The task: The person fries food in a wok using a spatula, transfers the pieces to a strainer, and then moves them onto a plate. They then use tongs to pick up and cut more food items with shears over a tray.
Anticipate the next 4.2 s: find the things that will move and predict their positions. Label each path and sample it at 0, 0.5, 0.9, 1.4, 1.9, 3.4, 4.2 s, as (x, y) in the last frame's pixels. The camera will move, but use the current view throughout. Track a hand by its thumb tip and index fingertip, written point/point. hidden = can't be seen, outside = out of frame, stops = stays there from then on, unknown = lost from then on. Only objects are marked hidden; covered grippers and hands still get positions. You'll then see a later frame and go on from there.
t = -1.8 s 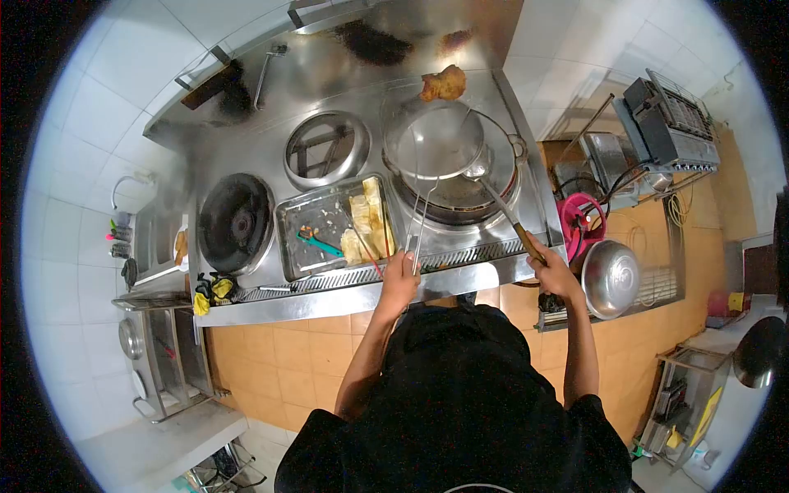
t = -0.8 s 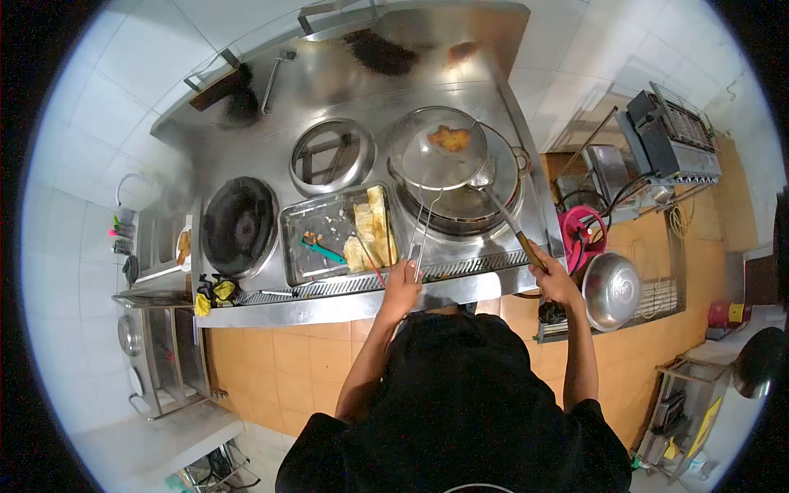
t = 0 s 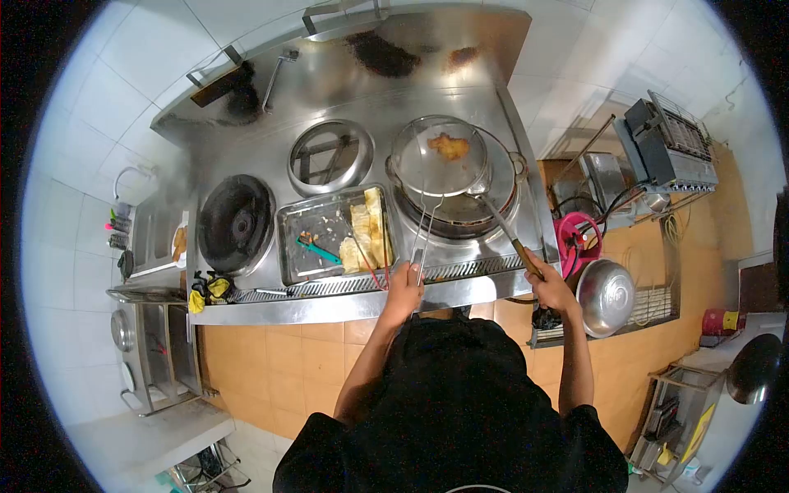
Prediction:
round wire mesh strainer: (440, 157) (436, 162) (434, 156) (433, 128) (434, 151) (411, 146) (403, 147)
metal spatula with wooden handle: (502, 223) (501, 222) (499, 225) (500, 222) (497, 223) (493, 219) (483, 224)
golden-brown elongated fritter: (449, 147) (448, 105) (449, 150) (452, 104) (439, 140) (417, 135) (402, 139)
left hand: (416, 262)/(419, 275) (413, 267)/(418, 280) (414, 266)/(414, 275) (411, 262)/(415, 271) (413, 259)/(416, 270) (392, 260)/(397, 272) (371, 254)/(376, 267)
right hand: (529, 273)/(527, 246) (527, 274)/(526, 246) (524, 274)/(523, 249) (527, 274)/(525, 249) (523, 273)/(521, 244) (516, 272)/(515, 244) (495, 281)/(502, 253)

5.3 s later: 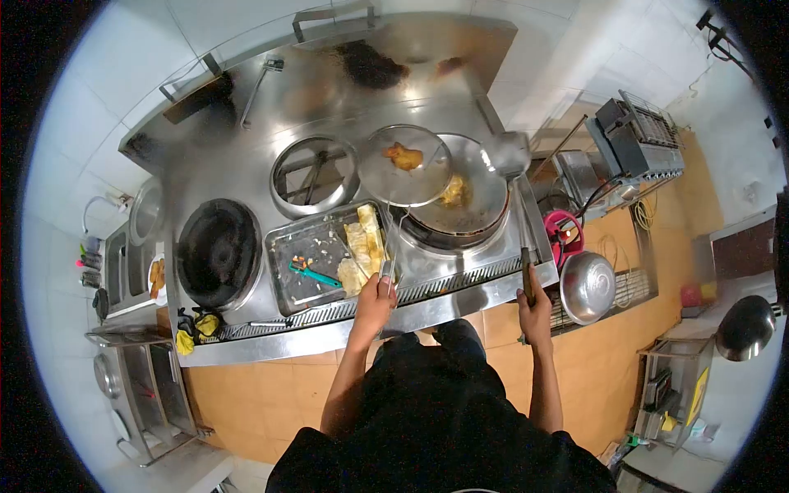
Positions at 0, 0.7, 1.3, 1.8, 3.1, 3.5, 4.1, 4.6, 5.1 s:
round wire mesh strainer: (404, 165) (406, 164) (413, 160) (403, 164) (393, 157) (387, 159) (395, 163) (379, 162) (386, 159)
metal spatula with wooden handle: (521, 224) (528, 209) (509, 222) (520, 207) (522, 169) (522, 171) (520, 180) (504, 195) (507, 188)
golden-brown elongated fritter: (403, 157) (402, 154) (409, 150) (400, 156) (390, 147) (384, 149) (392, 153) (375, 152) (381, 149)
golden rounded fritter: (454, 190) (454, 190) (454, 190) (454, 190) (454, 190) (454, 190) (449, 186) (436, 177) (434, 171)
left hand: (388, 277)/(391, 286) (389, 282)/(396, 289) (413, 285)/(416, 297) (412, 285)/(419, 295) (384, 278)/(388, 287) stops
right hand: (521, 291)/(530, 265) (523, 276)/(533, 257) (522, 276)/(519, 275) (529, 263)/(527, 260) (565, 154)/(550, 150) (563, 152)/(549, 152) (563, 164)/(550, 161) (549, 186)/(537, 181) (556, 187)/(542, 180)

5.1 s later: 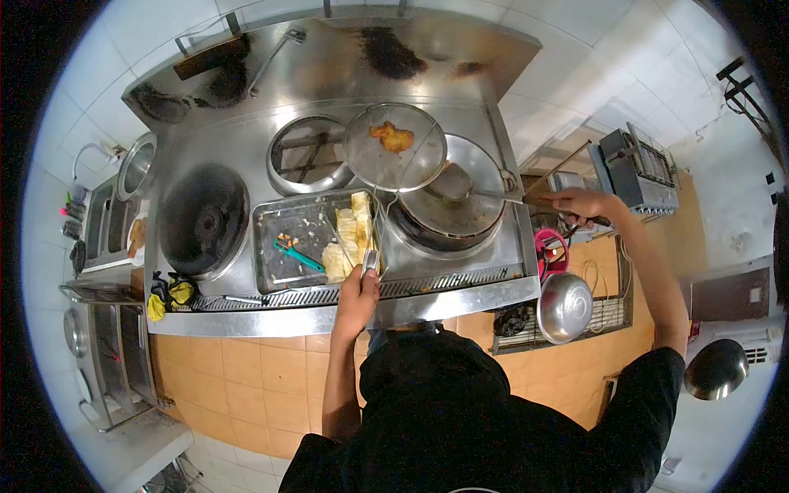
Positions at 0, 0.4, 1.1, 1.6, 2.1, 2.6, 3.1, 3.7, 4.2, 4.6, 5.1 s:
round wire mesh strainer: (394, 148) (399, 150) (402, 148) (446, 137) (425, 131) (426, 145) (435, 148) (437, 147) (449, 157) (452, 160) (458, 161)
metal spatula with wooden handle: (508, 197) (516, 176) (531, 210) (516, 230) (504, 241) (497, 248) (499, 242) (497, 236) (493, 241) (483, 242) (484, 244)
golden-brown elongated fritter: (392, 137) (397, 140) (401, 138) (446, 127) (422, 119) (423, 140) (422, 146) (434, 152) (438, 161) (441, 160) (448, 161)
golden rounded fritter: (436, 169) (440, 180) (454, 203) (446, 193) stops
left hand: (373, 269)/(376, 281) (377, 272)/(379, 285) (379, 269)/(381, 282) (413, 254)/(415, 266) (403, 251)/(407, 266) (410, 264)/(411, 277) (413, 268)/(414, 282) (408, 269)/(406, 269) (411, 274)/(409, 286) (392, 264)/(389, 274) (404, 269)/(402, 282)
right hand: (556, 204)/(543, 195) (558, 188)/(545, 178) (583, 230)/(570, 217) (547, 274)/(541, 260) (532, 284)/(527, 268) (524, 292)/(518, 277) (523, 289)/(519, 273) (520, 287)/(515, 269) (512, 289)/(511, 272) (499, 290)/(499, 273) (497, 290)/(497, 276)

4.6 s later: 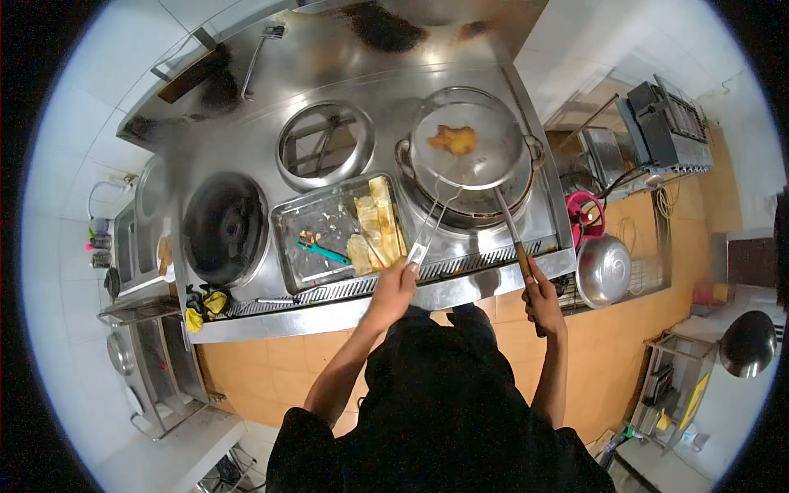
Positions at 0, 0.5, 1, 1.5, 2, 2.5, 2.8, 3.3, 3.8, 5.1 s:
round wire mesh strainer: (466, 138) (474, 137) (451, 115) (450, 132) (455, 146) (427, 165) (411, 162) (404, 162) (422, 172) (403, 161)
metal spatula with wooden handle: (510, 223) (512, 225) (522, 209) (520, 205) (503, 224) (486, 239) (469, 238) (464, 239) (470, 250) (468, 234)
golden-brown elongated fritter: (454, 139) (462, 139) (446, 120) (446, 137) (451, 151) (422, 169) (407, 166) (400, 165) (418, 175) (399, 165)
left hand: (413, 259)/(412, 268) (426, 261)/(426, 275) (430, 251)/(434, 265) (443, 264)/(445, 279) (423, 276)/(418, 276) (398, 286)/(393, 277) (389, 285)/(385, 271) (382, 284)/(380, 274) (388, 290)/(387, 273) (392, 282)/(386, 273)
right hand: (529, 275)/(529, 255) (527, 275)/(527, 258) (543, 260)/(540, 241) (537, 252)/(534, 232) (509, 274)/(515, 255) (482, 290)/(498, 269) (466, 291)/(482, 271) (460, 294)/(478, 272) (463, 301)/(480, 281) (469, 288)/(483, 267)

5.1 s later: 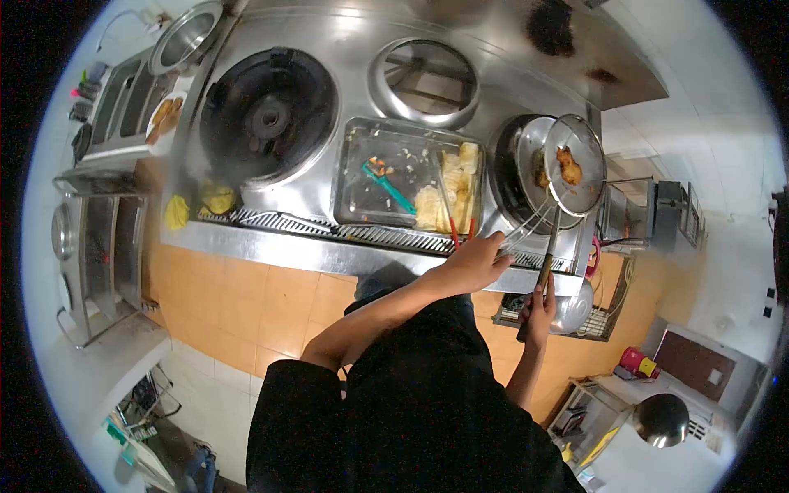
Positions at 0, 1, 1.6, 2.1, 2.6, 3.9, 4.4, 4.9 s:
round wire mesh strainer: (574, 166) (570, 150) (574, 153) (575, 148) (572, 147) (565, 122) (571, 132) (579, 137)
metal spatula with wooden handle: (552, 238) (552, 237) (600, 237) (598, 234) (595, 233) (616, 208) (634, 203) (627, 227)
golden-brown elongated fritter: (568, 166) (565, 152) (568, 154) (572, 150) (562, 144) (553, 124) (561, 135) (569, 138)
golden rounded fritter: (542, 176) (542, 176) (542, 176) (542, 176) (542, 176) (551, 154) (554, 161) (562, 165)
left hand: (511, 258)/(497, 246) (507, 246)/(494, 235) (502, 243)/(496, 256) (522, 257)/(518, 272) (523, 260)/(518, 276) (515, 249)/(511, 262) (515, 255)/(511, 267) (523, 256)/(518, 267)
right hand: (539, 283)/(549, 269) (539, 284)/(550, 271) (586, 281)/(592, 266) (587, 280)/(592, 264) (588, 279)/(593, 262) (647, 231)/(636, 215) (659, 226)/(648, 208) (653, 254)/(644, 237)

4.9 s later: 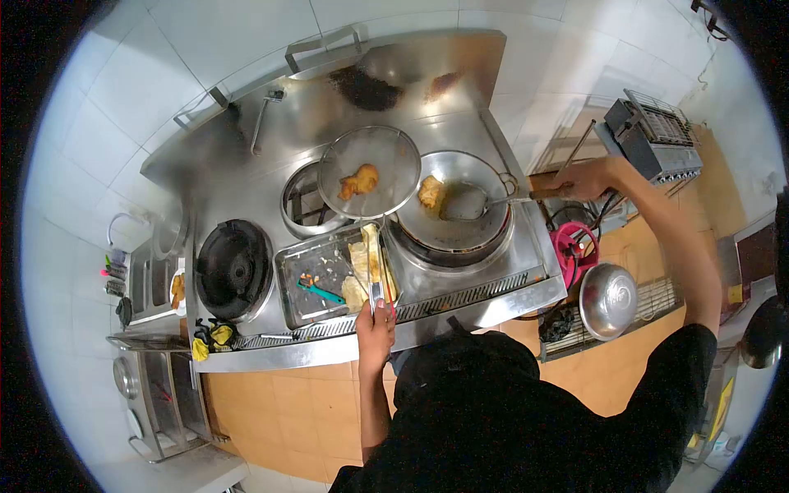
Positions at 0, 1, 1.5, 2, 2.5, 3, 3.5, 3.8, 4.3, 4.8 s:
round wire mesh strainer: (369, 173) (378, 179) (387, 168) (383, 171) (391, 176) (400, 177) (398, 189) (397, 190) (393, 192) (372, 186)
metal spatula with wooden handle: (515, 197) (495, 204) (506, 188) (492, 195) (525, 203) (531, 190) (535, 194) (533, 192) (522, 196) (487, 213)
golden-brown elongated fritter: (359, 181) (369, 189) (377, 177) (372, 179) (381, 184) (388, 185) (385, 197) (385, 198) (382, 200) (361, 195)
golden rounded fritter: (430, 192) (434, 190) (436, 204) (438, 206) (451, 211) (453, 205) (455, 206) (455, 206) (454, 207) (431, 183)
left hand: (382, 299)/(387, 311) (398, 305)/(399, 318) (394, 298)/(398, 310) (386, 297)/(390, 309) (394, 295)/(398, 307) (391, 293)/(394, 304) (389, 301)/(393, 312) (389, 302)/(392, 312) (387, 303)/(392, 312) (377, 303)/(380, 313)
right hand: (568, 198)/(552, 189) (540, 204)/(520, 199) (555, 189)/(536, 183) (534, 206)/(517, 193) (573, 208)/(553, 195) (576, 188)/(555, 182) (580, 192)/(564, 185) (580, 182)/(560, 176) (563, 178)/(550, 181) (527, 231)/(512, 215)

